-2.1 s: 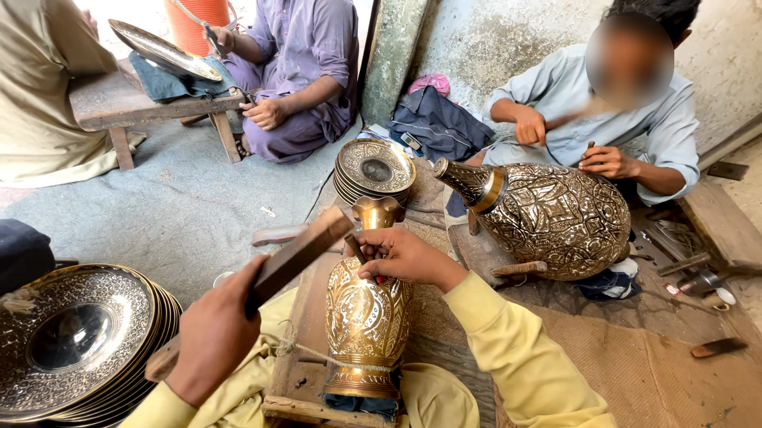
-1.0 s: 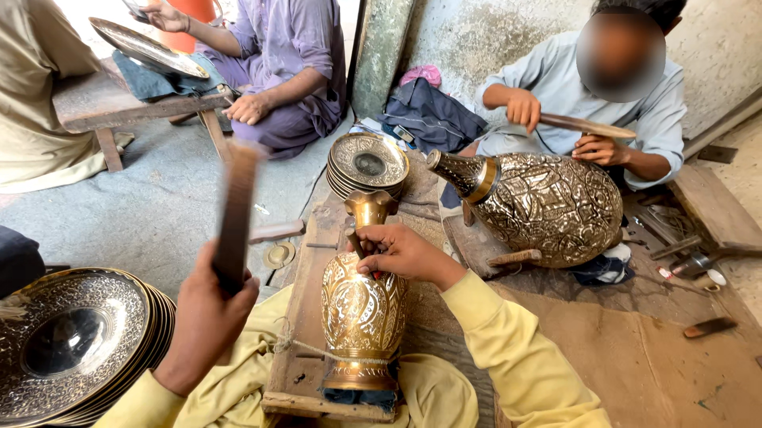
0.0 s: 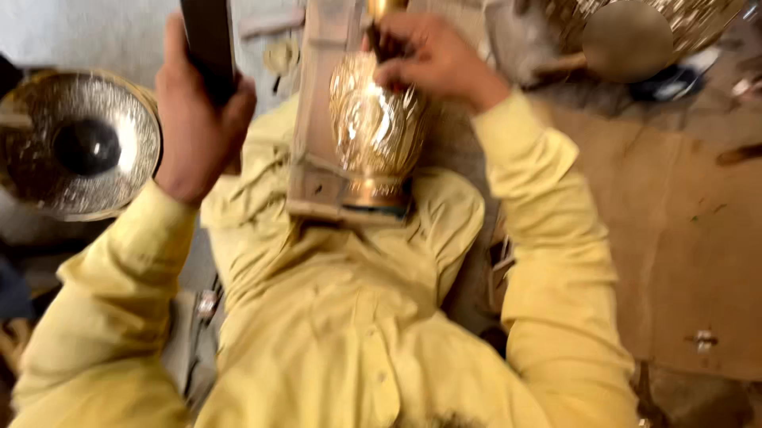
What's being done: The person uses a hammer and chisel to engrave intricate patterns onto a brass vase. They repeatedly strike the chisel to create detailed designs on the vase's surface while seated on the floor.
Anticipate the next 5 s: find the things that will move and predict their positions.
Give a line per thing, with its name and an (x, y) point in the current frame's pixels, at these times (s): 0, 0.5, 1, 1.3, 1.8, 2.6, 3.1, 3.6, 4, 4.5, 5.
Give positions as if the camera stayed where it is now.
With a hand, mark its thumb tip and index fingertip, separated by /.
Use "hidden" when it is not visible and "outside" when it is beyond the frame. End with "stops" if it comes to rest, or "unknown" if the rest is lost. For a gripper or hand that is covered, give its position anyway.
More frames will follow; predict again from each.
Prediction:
flat wooden mallet stick: (214, 59) (244, 129) (269, 118) (261, 133) (248, 118) (275, 81) (289, 65) (290, 54) (286, 81) (289, 77) (313, 69)
small metal chisel: (380, 50) (380, 134) (395, 113) (378, 120) (391, 121) (400, 117) (403, 117) (403, 119) (405, 122) (410, 125) (418, 127)
left hand: (241, 83)/(218, 23) (277, 149)/(269, 85) (269, 145)/(270, 97) (243, 143)/(252, 91) (254, 123)/(269, 73) (273, 88)/(290, 40) (285, 76)/(297, 42) (291, 70)/(306, 34) (297, 76)/(315, 55) (308, 71)/(329, 53) (327, 67)/(351, 43)
right hand: (367, 77)/(361, 59) (382, 139)/(367, 117) (393, 136)/(385, 117) (376, 149)/(372, 131) (387, 145)/(378, 120) (388, 138)/(388, 117) (390, 136)/(391, 116) (393, 136)/(395, 115) (394, 136)/(399, 118) (399, 137)/(402, 118) (408, 139)/(413, 118)

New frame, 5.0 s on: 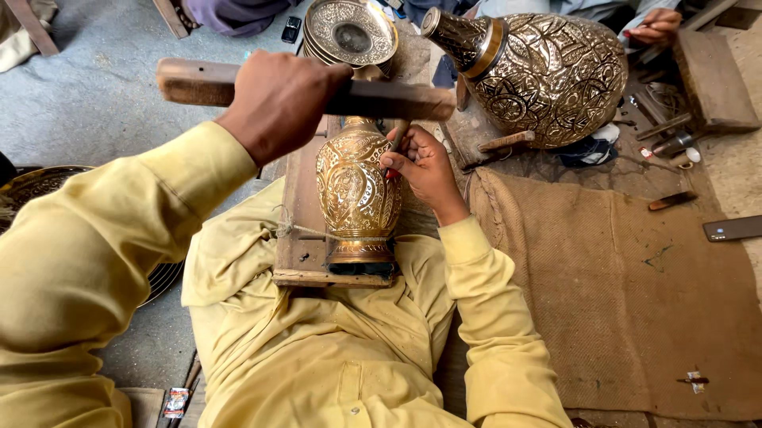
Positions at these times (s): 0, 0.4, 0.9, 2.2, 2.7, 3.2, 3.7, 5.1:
flat wooden mallet stick: (305, 92) (345, 59) (351, 61) (322, 92) (329, 86) (337, 68) (341, 67) (402, 59)
small metal chisel: (395, 145) (402, 143) (404, 145) (409, 150) (413, 155) (414, 151) (418, 149) (418, 159)
left hand: (317, 90)/(339, 71) (329, 81)/(345, 68) (337, 86)/(350, 74) (348, 82)/(365, 78) (360, 79)/(373, 77) (366, 68)/(380, 64) (385, 60)/(388, 63) (383, 78)/(382, 81)
right hand: (387, 155)/(391, 137) (389, 155)/(393, 138) (391, 158)/(396, 141) (396, 160)/(403, 144) (401, 161)/(408, 147) (402, 157)/(409, 143) (405, 155)/(413, 143) (405, 162)/(415, 151)

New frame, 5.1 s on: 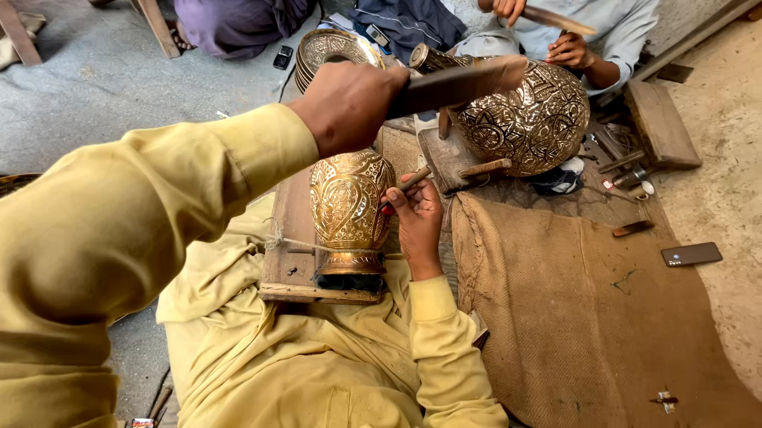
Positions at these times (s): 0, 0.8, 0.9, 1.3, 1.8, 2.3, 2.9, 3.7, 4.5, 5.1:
flat wooden mallet stick: (393, 97) (348, 115) (366, 105) (352, 115) (360, 116) (354, 116) (369, 119) (381, 118) (357, 143) (326, 140)
left hand: (375, 113)/(374, 116) (384, 116)/(383, 117) (384, 113)/(388, 113) (388, 118)/(388, 120) (391, 125)/(384, 129) (385, 126)/(379, 130) (385, 124)/(381, 127) (377, 132)/(375, 126) (363, 144)/(362, 136) (369, 144)/(365, 134)

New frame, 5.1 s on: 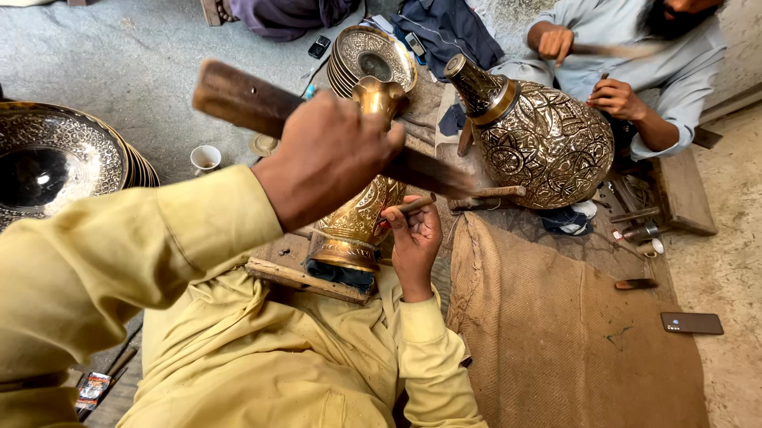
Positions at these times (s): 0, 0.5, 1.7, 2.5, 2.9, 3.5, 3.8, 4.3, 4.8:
flat wooden mallet stick: (336, 134) (337, 133) (336, 170) (301, 193) (278, 201) (280, 121) (287, 131) (278, 143) (268, 154)
small metal chisel: (406, 208) (408, 208) (405, 210) (397, 214) (404, 197) (372, 170) (367, 172) stops
left hand: (380, 147)/(378, 136) (381, 146)/(382, 126) (351, 170)/(374, 134) (326, 192)/(346, 161) (272, 221)/(279, 164) (260, 144)/(279, 81) (257, 164)/(283, 111) (250, 184)/(267, 119) (243, 192)/(264, 132)
right hand: (391, 212)/(404, 201) (391, 213)/(403, 201) (389, 216)/(400, 205) (386, 218)/(394, 210) (384, 205)/(394, 193) (357, 179)/(366, 160) (352, 183)/(361, 166) stops

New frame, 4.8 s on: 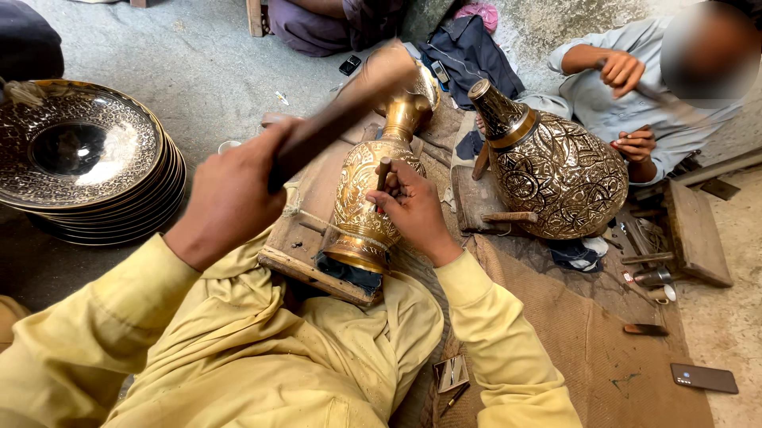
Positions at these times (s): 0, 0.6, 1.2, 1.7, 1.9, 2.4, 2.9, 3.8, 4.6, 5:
flat wooden mallet stick: (298, 149) (282, 180) (276, 191) (284, 206) (268, 199) (267, 221) (284, 229) (278, 218) (366, 150) (301, 171)
small metal chisel: (382, 182) (378, 185) (377, 189) (370, 196) (366, 193) (362, 198) (364, 203) (399, 201) (414, 206) (402, 207)
left hand: (269, 181)/(298, 128) (269, 189)/(293, 132) (272, 201)/(288, 136) (274, 225)/(285, 163) (277, 227)/(276, 167) (276, 238)/(264, 186) (276, 246)/(265, 198) (268, 251)/(266, 199) (337, 159)/(382, 108) (323, 167)/(364, 132)
right hand: (369, 193)/(376, 176) (369, 196)/(376, 183) (368, 200)/(373, 180) (363, 206)/(366, 182) (360, 208)/(364, 187) (362, 214)/(359, 190) (363, 218)/(357, 191) (386, 207)/(389, 189) (398, 210)/(415, 196) (391, 209)/(401, 199)

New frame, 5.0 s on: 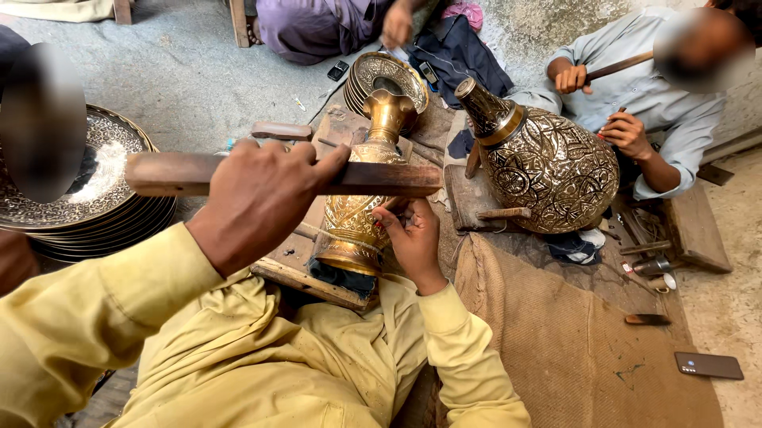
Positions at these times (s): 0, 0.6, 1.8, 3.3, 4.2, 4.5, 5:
flat wooden mallet stick: (283, 177) (299, 176) (285, 210) (288, 226) (280, 229) (295, 234) (264, 205)
small metal chisel: (391, 208) (392, 206) (385, 220) (382, 231) (373, 234) (398, 210) (434, 174)
left hand: (306, 172)/(344, 136) (304, 180)/(333, 130) (281, 213)/(306, 161) (278, 234)/(295, 190) (278, 239)/(298, 198) (276, 240)/(292, 202) (259, 243)/(264, 180)
right hand: (379, 211)/(390, 200) (376, 213)/(386, 199) (372, 220)/(379, 203) (372, 232)/(370, 220) (375, 240)/(373, 228) (376, 236)/(372, 227) (415, 184)/(422, 170)

